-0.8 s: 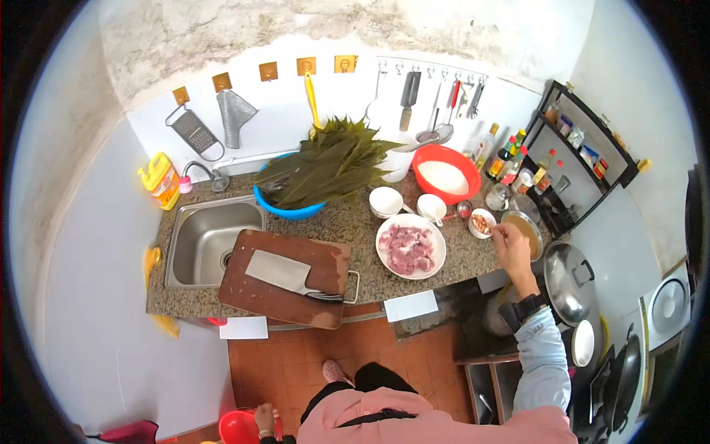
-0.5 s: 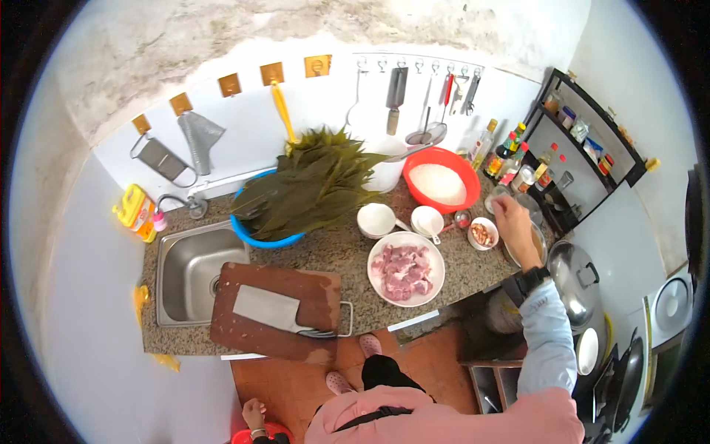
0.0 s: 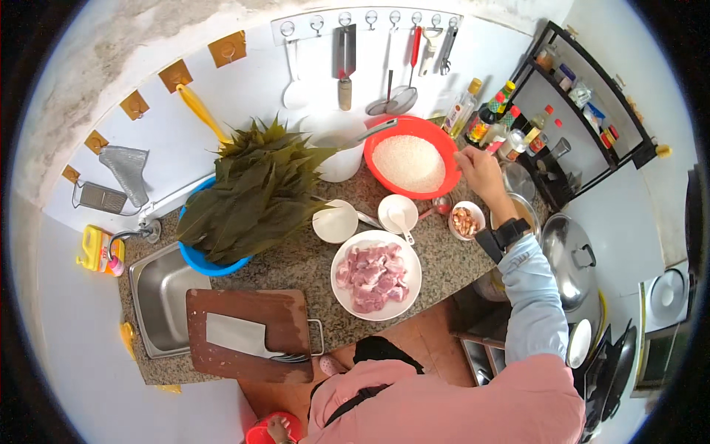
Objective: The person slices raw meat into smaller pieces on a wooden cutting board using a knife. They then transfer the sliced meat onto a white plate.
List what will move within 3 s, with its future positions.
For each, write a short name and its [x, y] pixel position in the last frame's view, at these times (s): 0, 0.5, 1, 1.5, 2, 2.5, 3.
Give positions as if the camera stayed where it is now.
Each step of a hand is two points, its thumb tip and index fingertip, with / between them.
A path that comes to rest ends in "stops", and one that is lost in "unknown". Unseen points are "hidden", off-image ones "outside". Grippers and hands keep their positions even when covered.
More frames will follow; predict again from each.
long-handled metal ladle: [361, 216] [361, 216] [361, 216] [361, 216] [338, 199] [338, 186] [371, 229]
left hand: [273, 416]/[279, 418] [261, 404]/[263, 404] [265, 406]/[265, 405] [279, 434]/[280, 432] [277, 424]/[277, 423] [277, 423]/[279, 423] [264, 405]/[266, 404]
right hand: [456, 154]/[461, 163] [450, 161]/[452, 171] [394, 192]/[400, 192] [367, 217]/[369, 217] [367, 221]/[371, 212] [375, 207]/[381, 198] [432, 257]/[437, 241]

